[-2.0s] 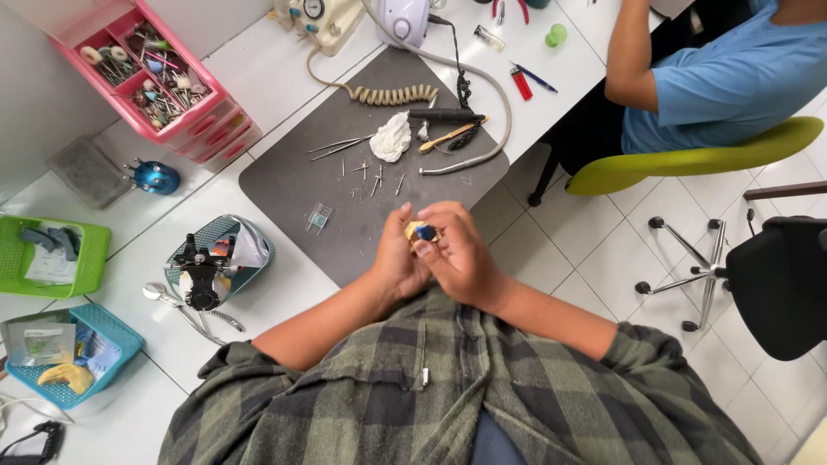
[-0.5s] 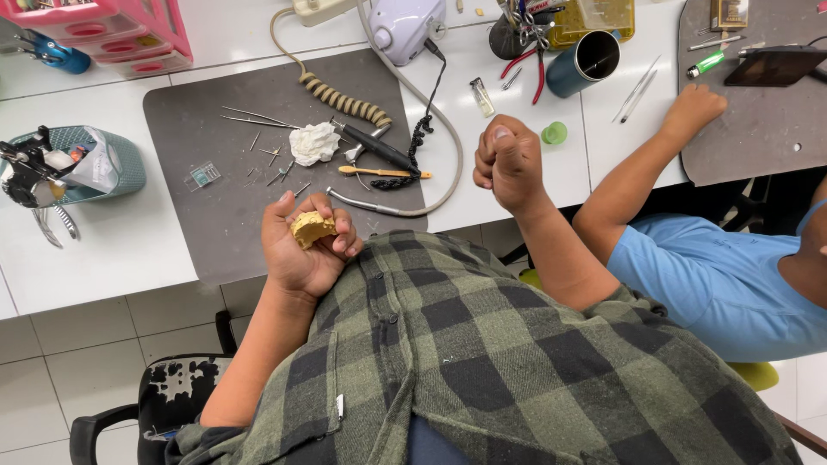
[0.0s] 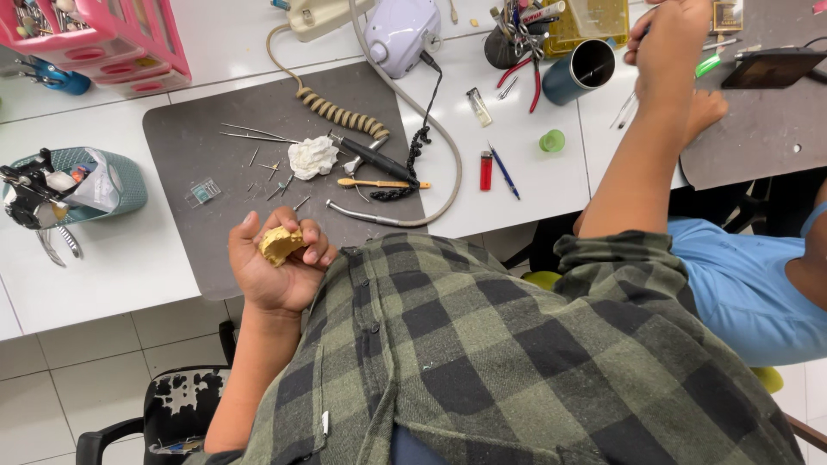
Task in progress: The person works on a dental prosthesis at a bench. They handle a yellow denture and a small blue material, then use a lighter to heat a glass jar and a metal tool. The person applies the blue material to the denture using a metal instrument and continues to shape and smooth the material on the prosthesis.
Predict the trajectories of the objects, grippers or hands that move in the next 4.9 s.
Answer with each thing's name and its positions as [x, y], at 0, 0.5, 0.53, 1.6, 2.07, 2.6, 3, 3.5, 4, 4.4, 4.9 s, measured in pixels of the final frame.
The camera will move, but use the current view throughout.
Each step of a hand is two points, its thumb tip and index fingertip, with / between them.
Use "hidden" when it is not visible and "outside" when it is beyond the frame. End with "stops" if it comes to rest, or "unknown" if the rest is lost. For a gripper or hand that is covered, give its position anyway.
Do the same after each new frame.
yellow denture model: [280, 244] [270, 244] [270, 241] [306, 215] [298, 258] [165, 354] [59, 419] [29, 374] [87, 335] [203, 252] [219, 243]
glass jar with metal cap: hidden outside outside outside [437, 104] [181, 264] [155, 283] [208, 216] [191, 181] stops
left hand: [250, 216]/[285, 232] [240, 220]/[275, 227] [240, 219]/[275, 226] [283, 190]/[313, 202] [271, 235]/[301, 244] [130, 341]/[162, 343] [31, 408]/[59, 406] outside/[31, 363] [61, 314]/[88, 321] [184, 233]/[216, 222] [185, 225]/[218, 225]
right hand: outside outside outside outside [449, 141]/[428, 62] [199, 284]/[162, 244] [165, 303]/[138, 265] [199, 233]/[199, 190] [190, 204]/[198, 155] [234, 229]/[213, 216] [355, 226]/[349, 215]

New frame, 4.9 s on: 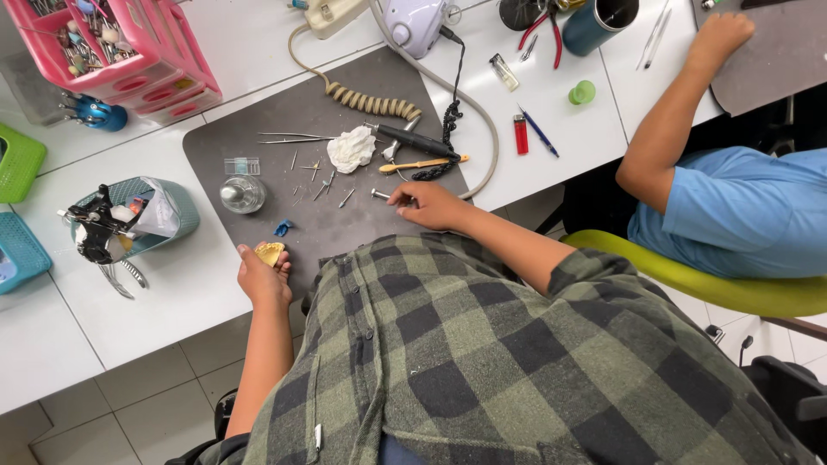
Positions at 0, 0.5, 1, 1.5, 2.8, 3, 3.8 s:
yellow denture model: [269, 253] [264, 252] [270, 249] [320, 243] [351, 217] [323, 231] [277, 243]
left hand: [235, 240]/[263, 236] [266, 237]/[268, 238] [276, 248]/[273, 234] [328, 249]/[316, 227] [352, 223]/[349, 212] [326, 233]/[319, 230] [280, 249]/[269, 235]
right hand: [397, 213]/[389, 203] [382, 213]/[375, 205] [380, 234]/[369, 222] [332, 254]/[320, 232] [443, 215]/[439, 212] [506, 146]/[513, 126] [502, 138]/[520, 120]

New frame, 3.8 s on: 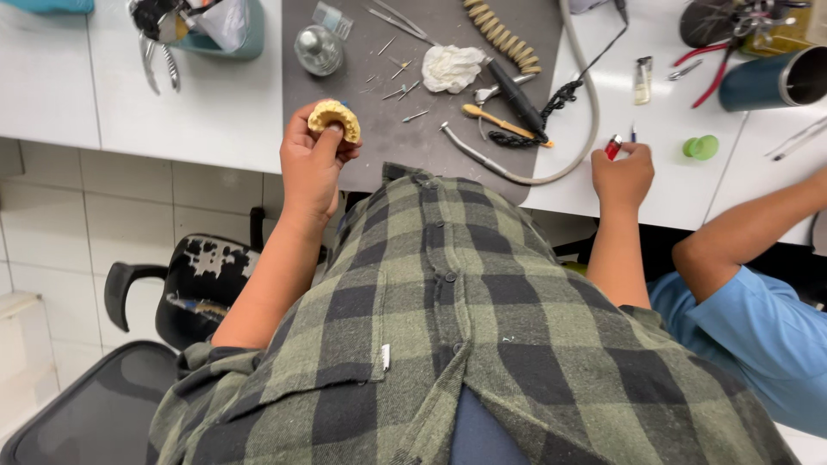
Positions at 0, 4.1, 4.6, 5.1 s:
yellow denture model: [335, 119] [357, 134] stops
red lighter: [612, 147] hidden hidden [465, 148]
left hand: [336, 127]/[331, 107] [359, 130]/[351, 117] [361, 131]/[343, 108] [363, 134]/[343, 107]

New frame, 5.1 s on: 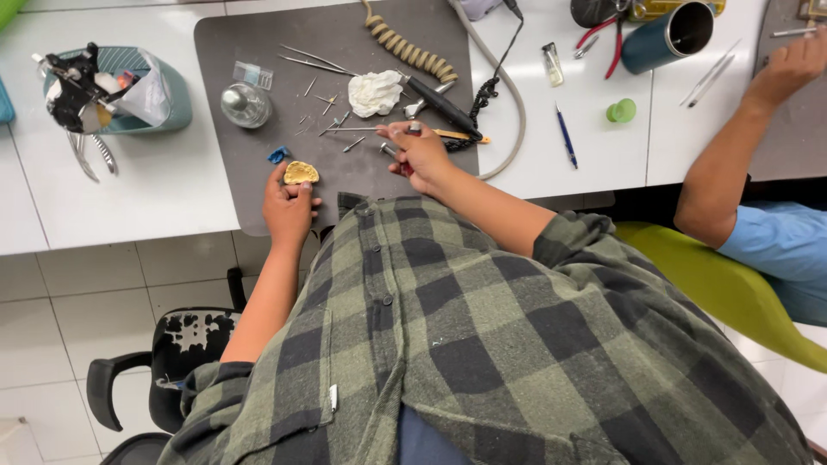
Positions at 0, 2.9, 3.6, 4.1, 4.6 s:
thin metal probe: [364, 128] [333, 151] stops
left hand: [309, 175]/[284, 155] [324, 165]/[288, 142] stops

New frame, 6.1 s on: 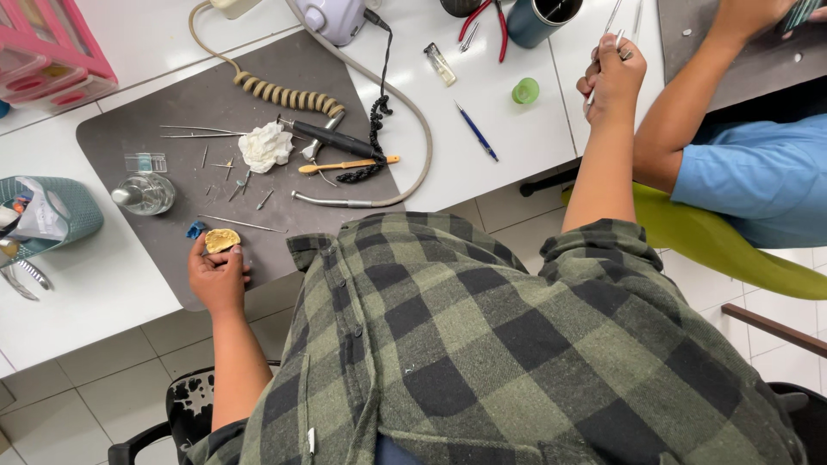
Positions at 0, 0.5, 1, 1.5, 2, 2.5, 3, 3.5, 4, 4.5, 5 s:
red lighter: hidden hidden hidden hidden hidden [619, 8] [511, 35] [536, 47] [556, 57] [574, 66] [596, 57]
thick-handled metal carving knife: [602, 75] [626, 36] [630, 35] [613, 66] [597, 95] [600, 26] [500, 48] [552, 63] [588, 73] [570, 42] [623, 8]
slim metal spatula: [609, 28] [605, 30] [588, 58] [604, 48] [600, 33] [542, 23] [476, 12] [531, 34] [564, 48] stops
right hand: [611, 2]/[600, 28] [596, 11]/[611, 3] [593, 17]/[613, 6] [575, 48]/[591, 59] [581, 25]/[584, 28] [564, 1]/outside [459, 46]/[496, 36] unknown

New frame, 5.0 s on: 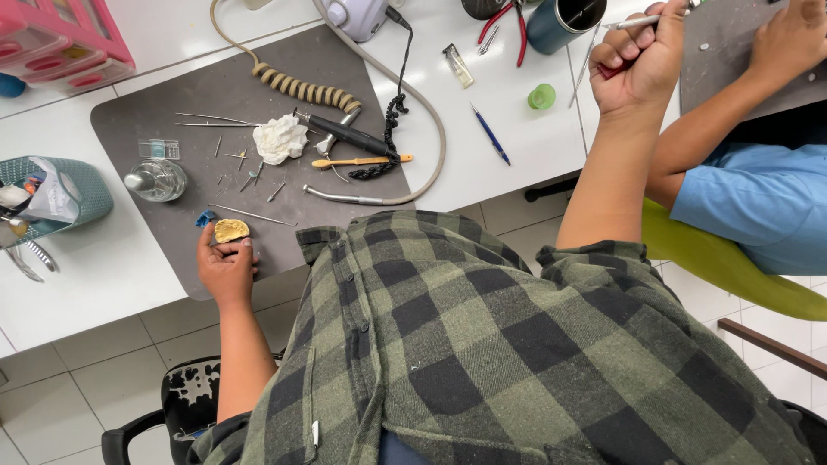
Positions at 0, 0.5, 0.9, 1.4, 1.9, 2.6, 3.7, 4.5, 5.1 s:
red lighter: [612, 68] [531, 86] hidden hidden hidden [313, 177] [351, 187] hidden hidden
thick-handled metal carving knife: [642, 21] [528, 40] [313, 165] [236, 163] stops
black office chair with torn seat: [191, 394] [191, 394] [191, 394] [191, 394] [185, 429] [192, 438] [299, 388] hidden hidden
left hand: [249, 228]/[206, 210] [250, 223]/[201, 209] [248, 220]/[201, 201] [203, 284]/[174, 279] [308, 417]/[290, 414] [282, 410]/[263, 409] [359, 338]/[326, 333] [292, 380]/[265, 389] [276, 317]/[261, 319]
right hand: outside [526, 33]/[531, 34] [284, 170]/[295, 161] [210, 173]/[212, 148] [298, 208]/[303, 194] [309, 196]/[310, 178] [349, 188]/[338, 190] [425, 292]/[431, 295] [428, 276]/[435, 281]

